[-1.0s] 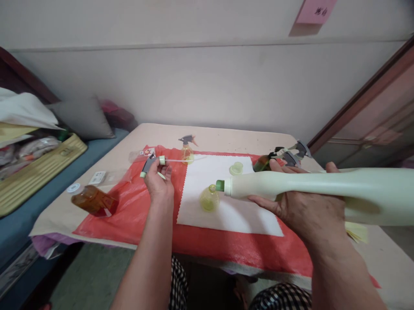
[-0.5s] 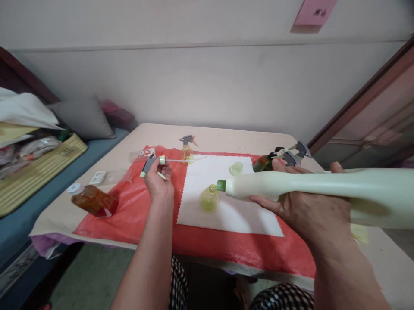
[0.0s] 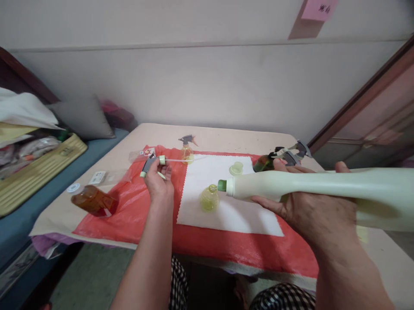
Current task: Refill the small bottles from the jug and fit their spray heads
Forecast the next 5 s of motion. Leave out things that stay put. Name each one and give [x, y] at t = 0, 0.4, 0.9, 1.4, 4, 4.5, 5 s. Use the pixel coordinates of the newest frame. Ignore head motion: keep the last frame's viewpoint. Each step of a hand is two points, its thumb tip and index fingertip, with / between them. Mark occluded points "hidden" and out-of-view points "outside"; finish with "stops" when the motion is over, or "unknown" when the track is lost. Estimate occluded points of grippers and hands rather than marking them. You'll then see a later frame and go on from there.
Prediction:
large white detergent jug with green spout: [342, 194] [342, 194] [342, 194] [342, 194] hidden [327, 194] [274, 174]

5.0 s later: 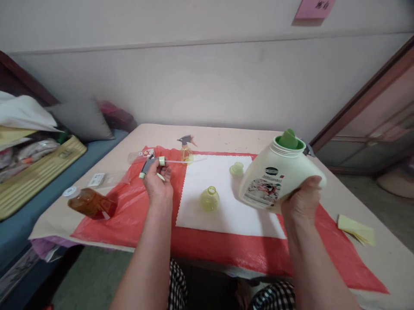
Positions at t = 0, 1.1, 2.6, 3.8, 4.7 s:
large white detergent jug with green spout: [275, 175] [254, 170] stops
ribbed yellow small bottle: [210, 199] [210, 199] [223, 192] [216, 190] [205, 191]
grey spray head with pale green collar: [149, 166] [172, 165] [181, 165] [176, 165] [181, 167]
left hand: [158, 160]/[158, 159] [183, 164]/[181, 160] [199, 164]/[197, 160] [196, 165]/[194, 160] [205, 171]/[203, 164]
right hand: [315, 176]/[297, 167] [252, 188]/[259, 183] [240, 180]/[230, 181] [235, 180]/[218, 196] [202, 210]/[214, 177]

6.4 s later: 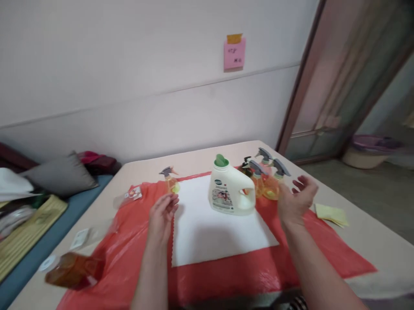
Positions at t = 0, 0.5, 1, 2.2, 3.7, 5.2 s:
smooth yellow small bottle: [173, 185] [173, 185] [171, 184] [189, 215] [192, 214] [192, 227]
grey spray head with peach collar: [168, 172] [168, 172] [162, 171] [155, 195] [119, 195] [122, 198]
left hand: [169, 197]/[170, 195] [169, 183]/[160, 179] [164, 172]/[160, 174] [161, 192]/[160, 192] [127, 194]/[132, 193] [129, 196]/[134, 196]
right hand: [277, 181]/[294, 175] [261, 181]/[266, 177] [256, 183]/[258, 180] [193, 227]/[194, 204] [193, 227]/[199, 204] [230, 186]/[231, 188]

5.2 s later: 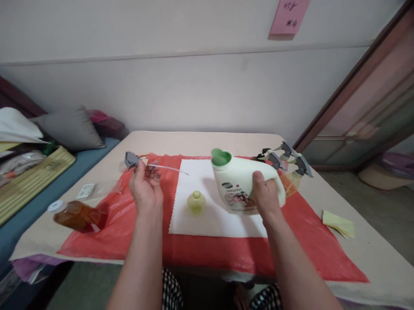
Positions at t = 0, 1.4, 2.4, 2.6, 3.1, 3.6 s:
large white detergent jug with green spout: [243, 183] [284, 192] stops
grey spray head with peach collar: [133, 160] [127, 164] [127, 164] [126, 164] stops
left hand: [141, 160]/[146, 161] [134, 162]/[142, 164] stops
right hand: [250, 173]/[246, 176] [226, 199]/[243, 167] [223, 198]/[238, 167] stops

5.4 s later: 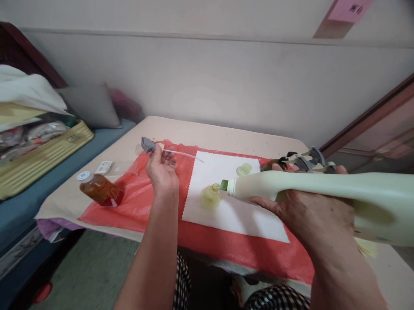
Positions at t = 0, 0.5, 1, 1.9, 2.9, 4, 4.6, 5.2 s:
large white detergent jug with green spout: [342, 196] [335, 196] [330, 193] [327, 193] [333, 200] [260, 166] [234, 158] [235, 156]
grey spray head with peach collar: [149, 145] [148, 145] [146, 145] [144, 145] [171, 143] [197, 147] [218, 171] [213, 166]
left hand: [157, 144]/[162, 147] [157, 144]/[161, 147] [155, 144]/[159, 147] [152, 144]/[157, 147] [178, 145]/[181, 147] [207, 154]/[204, 156] [222, 184]/[216, 185] [221, 178]/[215, 180]
right hand: [251, 193]/[274, 165] [248, 191]/[267, 166] [245, 192]/[271, 170] [244, 192]/[271, 169] [255, 190]/[277, 175] [273, 166]/[264, 165] [237, 176]/[240, 165] [207, 203]/[213, 183]

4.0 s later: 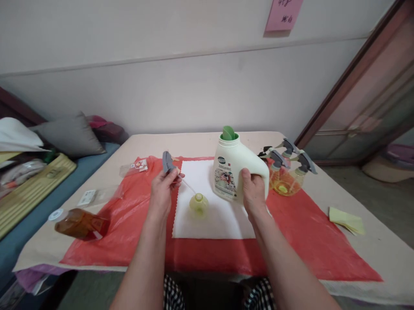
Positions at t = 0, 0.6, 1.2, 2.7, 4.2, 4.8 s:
large white detergent jug with green spout: [235, 168] [213, 164] stops
smooth yellow small bottle: [199, 205] [199, 205] [196, 202] [206, 190] [195, 193] [264, 178]
grey spray head with peach collar: [168, 163] [196, 181] [190, 178] [181, 164] [177, 161] [279, 155]
left hand: [178, 169]/[178, 170] [201, 194]/[197, 195] [199, 188]/[195, 191] [189, 172]/[192, 171] [186, 169]/[185, 168] [220, 181]/[212, 173]
right hand: [244, 168]/[241, 166] [218, 182]/[220, 170] [194, 215]/[198, 193] [203, 203]/[212, 180] [211, 192]/[203, 189] [259, 184]/[273, 171]

